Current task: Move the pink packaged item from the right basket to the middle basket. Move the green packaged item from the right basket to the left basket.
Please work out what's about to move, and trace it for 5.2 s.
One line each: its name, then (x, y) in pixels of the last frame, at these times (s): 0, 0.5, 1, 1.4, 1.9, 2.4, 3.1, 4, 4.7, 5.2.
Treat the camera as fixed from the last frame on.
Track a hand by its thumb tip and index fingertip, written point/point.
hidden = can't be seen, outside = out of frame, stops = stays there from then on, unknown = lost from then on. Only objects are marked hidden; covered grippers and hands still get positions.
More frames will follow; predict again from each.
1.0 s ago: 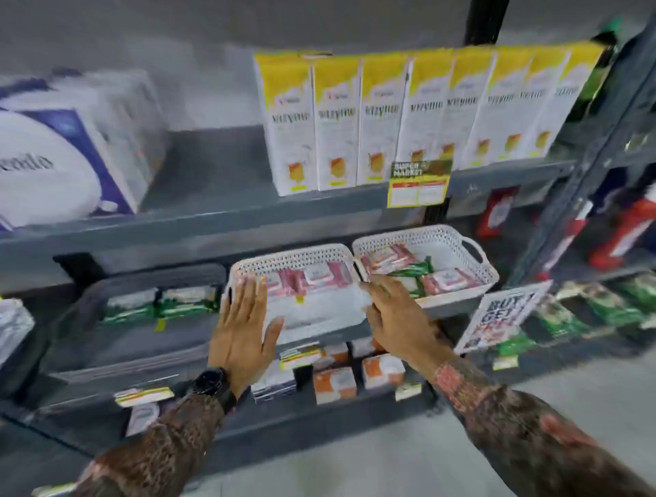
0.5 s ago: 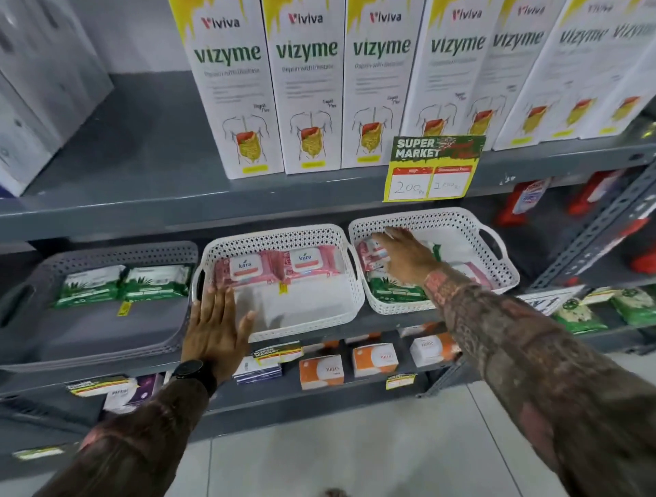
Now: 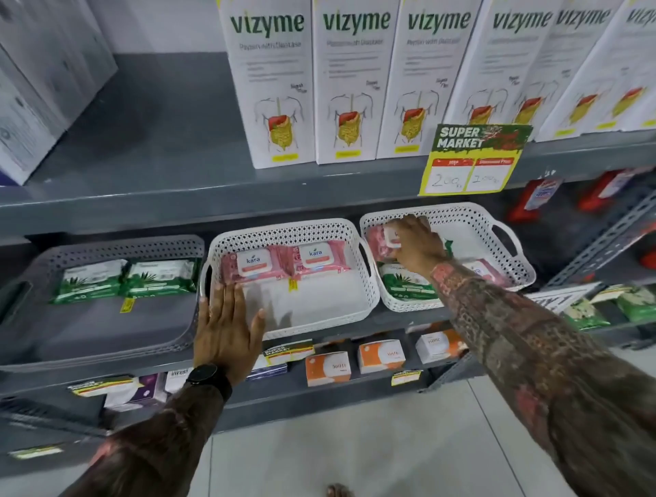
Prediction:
pink Kara wipes pack: (395, 241) (265, 282) (267, 288) stops
pink Kara wipes pack: (483, 273) (483, 273) (483, 273) (463, 277) (425, 241) (319, 285) (323, 280) stops
green and white wipes pack: (408, 284) (408, 284) (408, 284) (408, 284) (408, 284) (408, 284) (406, 281) (89, 297) (92, 308) (92, 308)
green and white wipes pack: (441, 251) (441, 251) (441, 251) (441, 251) (441, 251) (441, 251) (441, 251) (441, 251) (441, 251) (421, 246)
left hand: (262, 312)/(235, 285) (257, 312)/(230, 284) (254, 315)/(230, 285) (253, 317)/(232, 286) (256, 316)/(232, 287) (256, 316)/(235, 287) (255, 317)/(233, 286) (12, 350)/outside (151, 310)/(132, 277) (276, 318)/(259, 285)
right hand: (392, 256)/(390, 227) (275, 302)/(259, 267) (380, 258)/(372, 226) (456, 288)/(444, 266) (419, 262)/(413, 223) (320, 296)/(298, 260) (411, 293)/(387, 261) (77, 324)/(63, 278) (202, 280)/(191, 235) (412, 261)/(410, 227)

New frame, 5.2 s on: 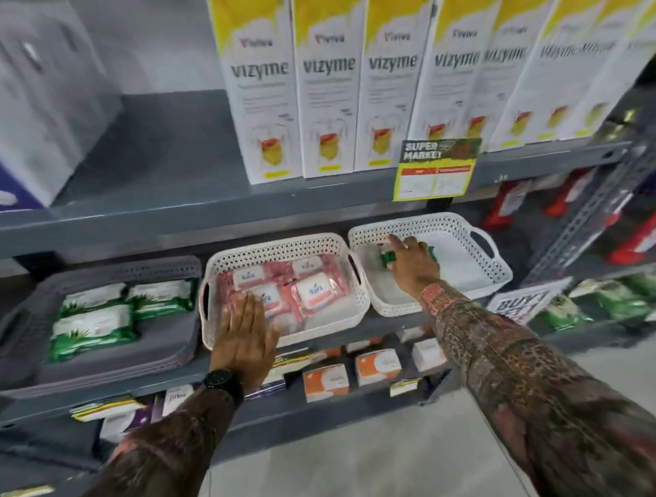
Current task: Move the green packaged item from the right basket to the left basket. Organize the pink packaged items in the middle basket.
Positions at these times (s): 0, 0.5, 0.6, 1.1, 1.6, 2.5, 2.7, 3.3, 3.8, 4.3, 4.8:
pink Kara wipes pack: (264, 300) (264, 300) (264, 300) (264, 300) (264, 300) (264, 300) (264, 300) (264, 300) (264, 300) (253, 311) (255, 312)
pink Kara wipes pack: (315, 290) (315, 290) (315, 290) (315, 290) (315, 290) (315, 290) (315, 290) (315, 290) (312, 293) (310, 302) (310, 303)
green and white wipes pack: (92, 331) (92, 331) (92, 331) (92, 331) (92, 331) (74, 347) (83, 347) (68, 352) stops
green and white wipes pack: (406, 254) (403, 255) (404, 254) (204, 261) (144, 323) (141, 336) (150, 337) stops
left hand: (273, 326)/(255, 298) (273, 323)/(256, 298) (272, 323)/(256, 297) (158, 338)/(136, 311) (79, 356)/(62, 329) (80, 316)/(82, 297) (96, 321)/(90, 296) (166, 290)/(171, 274) (272, 316)/(265, 282) (264, 320)/(258, 287) (267, 289)/(250, 269)
right hand: (397, 267)/(393, 236) (401, 272)/(388, 244) (401, 270)/(390, 241) (200, 289)/(190, 240) (140, 351)/(125, 295) (100, 313)/(128, 279) (112, 321)/(140, 289) (228, 287)/(219, 253) (327, 305)/(299, 270) (315, 315)/(305, 276) (288, 285)/(299, 258)

